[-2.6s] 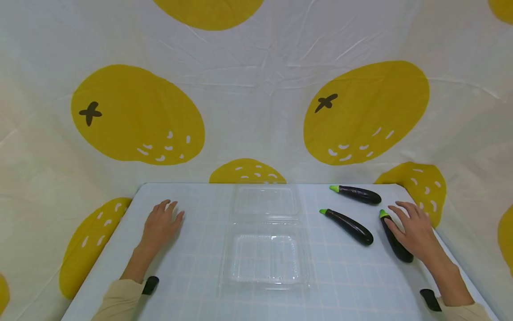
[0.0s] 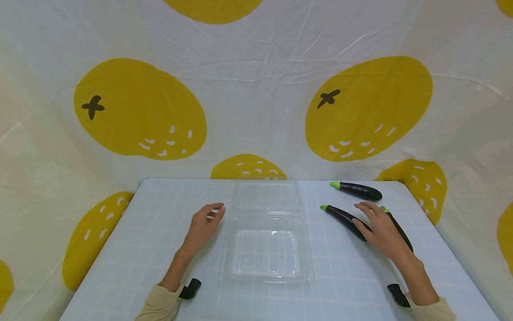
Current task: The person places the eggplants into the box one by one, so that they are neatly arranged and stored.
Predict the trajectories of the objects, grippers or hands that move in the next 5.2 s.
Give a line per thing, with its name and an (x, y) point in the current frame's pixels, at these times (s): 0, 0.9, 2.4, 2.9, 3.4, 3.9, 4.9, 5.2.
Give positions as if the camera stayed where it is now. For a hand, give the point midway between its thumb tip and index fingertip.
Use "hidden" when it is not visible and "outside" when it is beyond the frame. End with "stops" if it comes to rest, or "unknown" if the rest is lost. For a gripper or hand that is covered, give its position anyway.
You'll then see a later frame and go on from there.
dark purple eggplant: (348, 220) (348, 219) (345, 215) (340, 210) (331, 207) (317, 208) (289, 217) (280, 224)
left hand: (222, 209) (230, 214) (231, 218) stops
right hand: (357, 215) (349, 221) (348, 218) (344, 213) (336, 211) (321, 212) (293, 222) (284, 228)

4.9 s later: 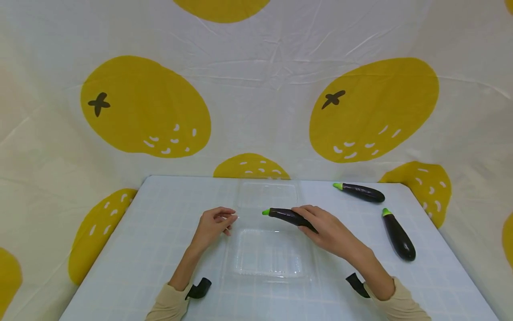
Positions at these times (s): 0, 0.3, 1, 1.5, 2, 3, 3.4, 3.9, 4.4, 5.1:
dark purple eggplant: (292, 217) (283, 223) (271, 238) (267, 252) (266, 260) stops
right hand: (296, 222) (287, 228) (274, 243) (270, 257) (268, 265) (279, 251) (289, 241) (303, 232) (320, 225) (342, 218)

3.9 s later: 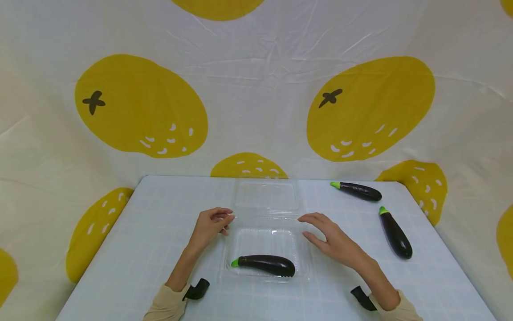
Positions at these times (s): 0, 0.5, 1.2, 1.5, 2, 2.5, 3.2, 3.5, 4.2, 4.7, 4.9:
dark purple eggplant: (396, 234) (396, 234) (396, 234) (396, 234) (396, 234) (396, 234) (396, 231) (396, 232) (391, 232) (381, 228) (377, 226)
right hand: (301, 231) (318, 224) (340, 216) (349, 214) (368, 213) (383, 220) (391, 228) (393, 230) (392, 231) (383, 229) (380, 227)

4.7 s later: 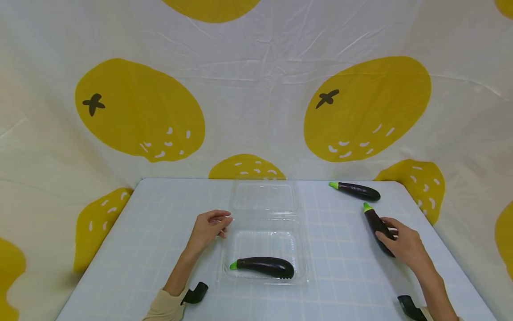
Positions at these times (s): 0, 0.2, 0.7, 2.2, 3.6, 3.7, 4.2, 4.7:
dark purple eggplant: (380, 230) (376, 228) (365, 224) (323, 218) (278, 227) (275, 228) (269, 237) (265, 244)
right hand: (382, 229) (378, 227) (366, 224) (323, 219) (278, 230) (276, 232) (269, 240) (266, 248)

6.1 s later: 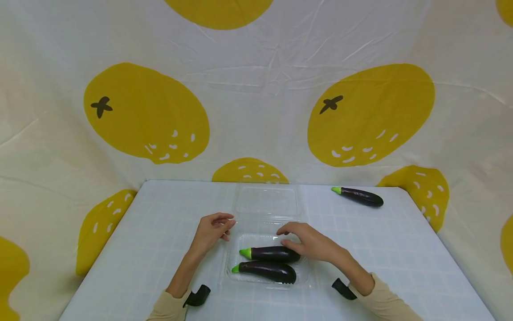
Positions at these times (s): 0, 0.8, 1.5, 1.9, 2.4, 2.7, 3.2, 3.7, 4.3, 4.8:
right hand: (279, 241) (305, 215) (327, 206) (335, 203) (342, 198) (346, 197) (353, 195) (356, 196) (357, 197) (358, 201)

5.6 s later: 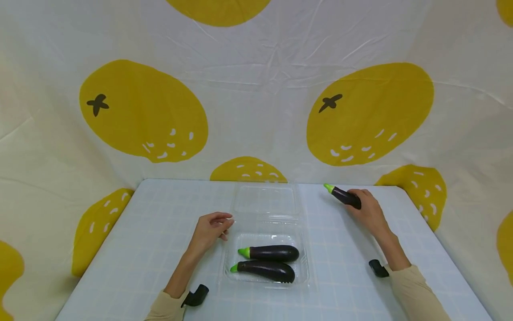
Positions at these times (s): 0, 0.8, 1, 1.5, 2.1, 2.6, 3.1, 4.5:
dark purple eggplant: (349, 198) (336, 203) (332, 204) (321, 206) (296, 214) (281, 220) (273, 228) (267, 240)
right hand: (350, 201) (337, 206) (334, 207) (323, 212) (297, 219) (282, 225) (274, 232) (268, 239)

